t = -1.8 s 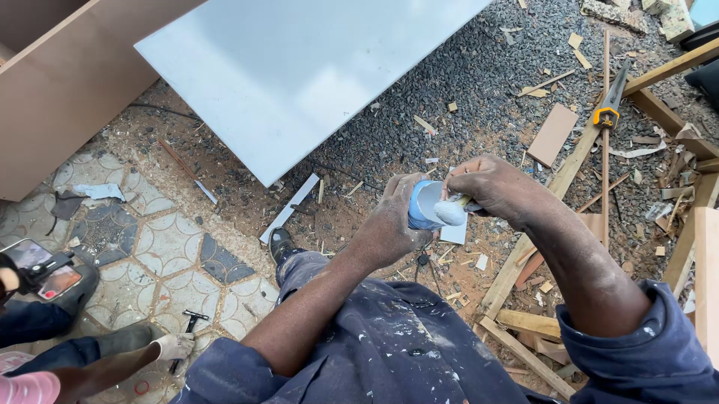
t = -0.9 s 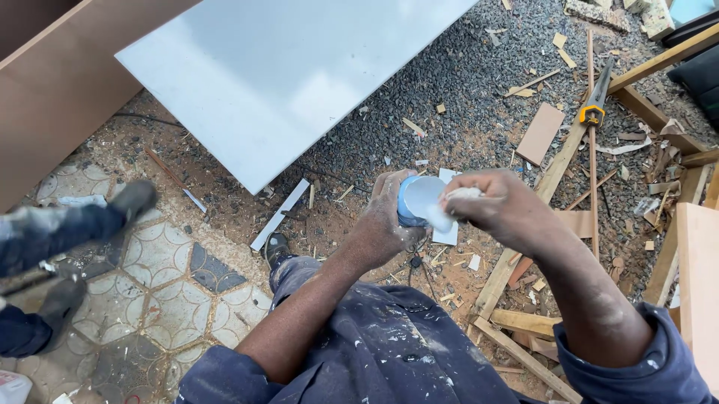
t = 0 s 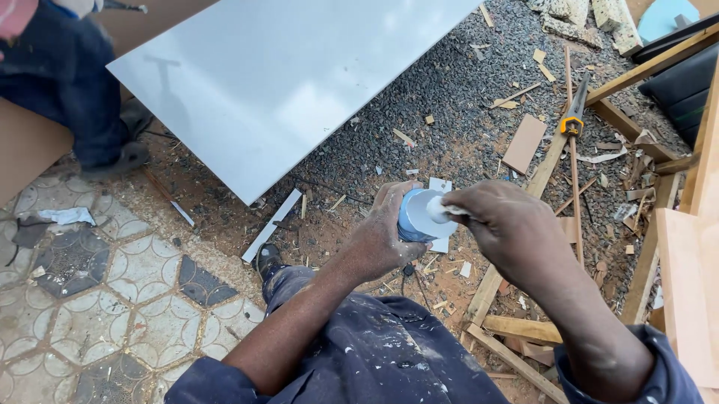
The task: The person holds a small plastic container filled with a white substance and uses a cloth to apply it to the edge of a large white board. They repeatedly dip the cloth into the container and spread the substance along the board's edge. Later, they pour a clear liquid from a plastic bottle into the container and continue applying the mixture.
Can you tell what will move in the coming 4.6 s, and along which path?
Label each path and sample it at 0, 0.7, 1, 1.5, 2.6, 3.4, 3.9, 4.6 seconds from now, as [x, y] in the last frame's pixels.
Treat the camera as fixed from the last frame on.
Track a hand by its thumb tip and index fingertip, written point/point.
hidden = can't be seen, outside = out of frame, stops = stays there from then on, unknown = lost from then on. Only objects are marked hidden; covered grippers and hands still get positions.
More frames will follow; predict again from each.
small blue plastic container: [425, 215] [417, 219] [422, 221] [430, 220] [443, 227] [452, 191] [439, 111] [467, 46]
white cloth dauber on a stick: [445, 210] [430, 222] [434, 219] [460, 217] [476, 228] [478, 184] [469, 113] [487, 45]
left hand: [429, 247]/[420, 186] [429, 249]/[423, 185] [432, 253]/[426, 191] [439, 250]/[425, 189] [451, 255]/[438, 197] [469, 224]/[458, 167] [439, 130]/[435, 91] [465, 66]/[468, 29]
right hand: [465, 214]/[448, 201] [440, 222]/[425, 215] [441, 223]/[428, 217] [458, 223]/[452, 213] [467, 219]/[463, 226] [463, 195]/[468, 190] [476, 101]/[463, 112] [488, 42]/[483, 50]

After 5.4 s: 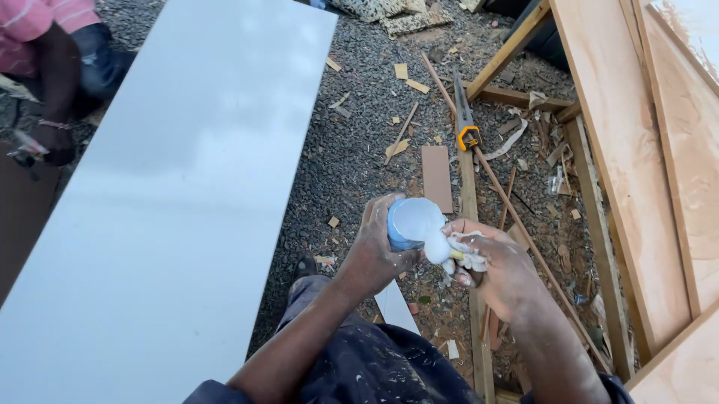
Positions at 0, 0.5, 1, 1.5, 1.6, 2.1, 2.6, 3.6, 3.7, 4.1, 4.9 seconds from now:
small blue plastic container: [413, 222] [435, 115] [443, 40] [461, 26] [463, 22] [464, 24] [468, 29] [492, 48] [496, 45] [499, 21] outside
white cloth dauber on a stick: [452, 251] [460, 123] [480, 18] [470, 41] [470, 39] [474, 33] [491, 23] [524, 49] [530, 49] [536, 8] outside
left hand: [424, 251]/[400, 196] [441, 137]/[431, 92] [443, 63]/[444, 13] [469, 45]/[465, 7] [468, 43]/[466, 1] [468, 42]/[467, 2] [467, 47]/[463, 12] [495, 69]/[487, 30] [500, 65]/[491, 27] [512, 33]/[488, 12] outside
right hand: [455, 239]/[439, 235] [459, 113]/[451, 121] [473, 11]/[472, 25] [490, 51]/[468, 33] [490, 45]/[466, 29] [490, 29]/[468, 31] [489, 23]/[485, 20] [522, 29]/[508, 41] [529, 32]/[517, 42] [538, 5]/[531, 9] outside

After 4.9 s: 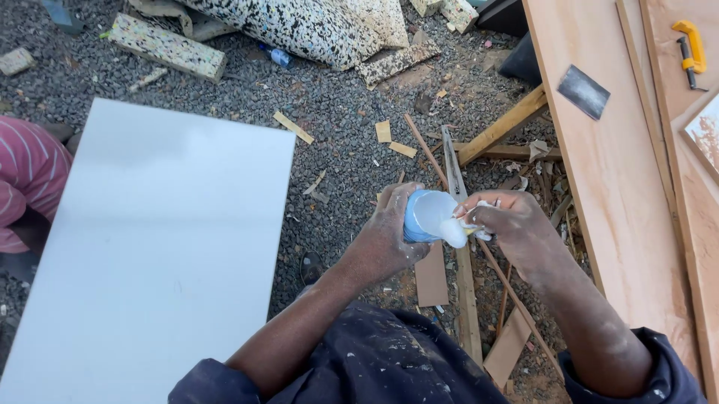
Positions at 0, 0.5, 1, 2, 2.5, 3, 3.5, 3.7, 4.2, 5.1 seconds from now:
small blue plastic container: [429, 215] [410, 158] [403, 118] [299, 175] [269, 157] [263, 149] stops
white cloth dauber on a stick: [463, 229] [434, 169] [457, 94] [348, 152] [310, 149] [305, 146] [300, 182] [303, 152] [298, 191] [307, 143]
left hand: [430, 245]/[420, 188] [415, 186]/[406, 135] [426, 130]/[384, 106] [322, 173]/[282, 171] [289, 161]/[254, 151] [283, 152]/[250, 144] [285, 154]/[251, 144] [286, 154]/[252, 144] [286, 151]/[252, 143] [285, 156]/[249, 149]
right hand: [467, 216]/[455, 218] [424, 150]/[423, 162] [451, 81]/[442, 94] [349, 153]/[346, 150] [309, 148]/[309, 145] [303, 143]/[304, 146] [298, 179]/[298, 186] [301, 148]/[303, 155] [295, 190]/[298, 196] [304, 142]/[304, 142]

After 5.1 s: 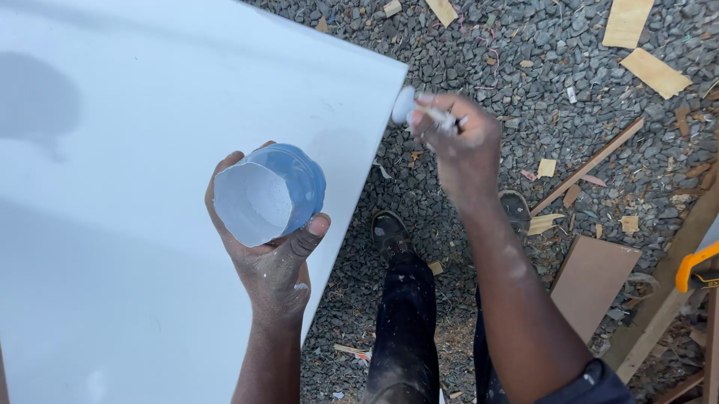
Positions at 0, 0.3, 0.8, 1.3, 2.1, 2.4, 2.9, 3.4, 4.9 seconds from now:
small blue plastic container: [267, 194] [262, 205] [258, 222] [262, 247] [228, 291] [254, 295] [321, 360] [344, 371] [351, 323]
white cloth dauber on a stick: [421, 111] [368, 247] [357, 267] [439, 69] [384, 212] [359, 257] [488, 353] [369, 369] [404, 358]
left hand: [323, 225]/[233, 161] [318, 230]/[230, 171] [313, 247]/[228, 189] [310, 273]/[236, 211] [278, 323]/[205, 252] [305, 319]/[223, 257] outside/[290, 308] outside/[313, 318] [370, 363]/[317, 283]
right hand: [412, 115]/[417, 100] [361, 256]/[360, 244] [346, 276]/[352, 267] [428, 70]/[432, 61] [377, 214]/[380, 207] [353, 263]/[357, 251] [569, 392]/[478, 336] [398, 385]/[347, 367] [400, 350]/[397, 344]

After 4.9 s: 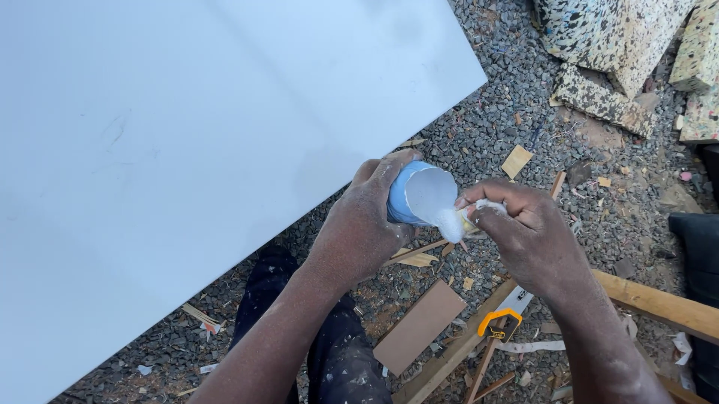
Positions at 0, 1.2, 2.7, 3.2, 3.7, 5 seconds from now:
small blue plastic container: [422, 193] [329, 167] [340, 152] [331, 155] [311, 154] [210, 251]
white cloth dauber on a stick: [464, 220] [402, 165] [405, 153] [487, 94] [439, 132] [312, 234]
left hand: [412, 231]/[417, 154] [359, 204]/[315, 133] [366, 188]/[329, 119] [357, 191]/[324, 122] [343, 195]/[297, 119] [241, 286]/[197, 214]
right hand: [475, 207]/[454, 215] [398, 164]/[401, 158] [407, 151]/[403, 148] [496, 94]/[492, 92] [433, 133]/[437, 126] [306, 239]/[314, 230]

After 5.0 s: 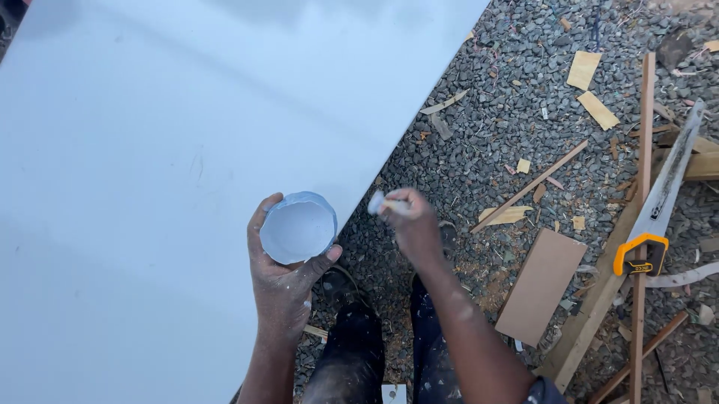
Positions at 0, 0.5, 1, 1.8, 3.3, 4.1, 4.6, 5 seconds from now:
small blue plastic container: [299, 228] [269, 265] [303, 261] [379, 245] [387, 248] [319, 233] [306, 210] [311, 203]
white cloth dauber on a stick: [386, 204] [368, 231] [370, 237] [401, 245] [431, 280] [418, 233] [381, 201] [383, 193]
left hand: [336, 250]/[277, 201] [301, 290]/[252, 235] [329, 288]/[286, 232] [369, 282]/[371, 211] [382, 281]/[375, 218] [342, 257]/[303, 206] [337, 236]/[289, 184] [343, 228]/[294, 178]
right hand: [383, 210]/[387, 201] [364, 233]/[366, 229] [368, 241]/[366, 233] [425, 270]/[385, 241] [438, 265]/[428, 280] [418, 234]/[424, 230] [373, 203]/[376, 196] [376, 192]/[380, 187]

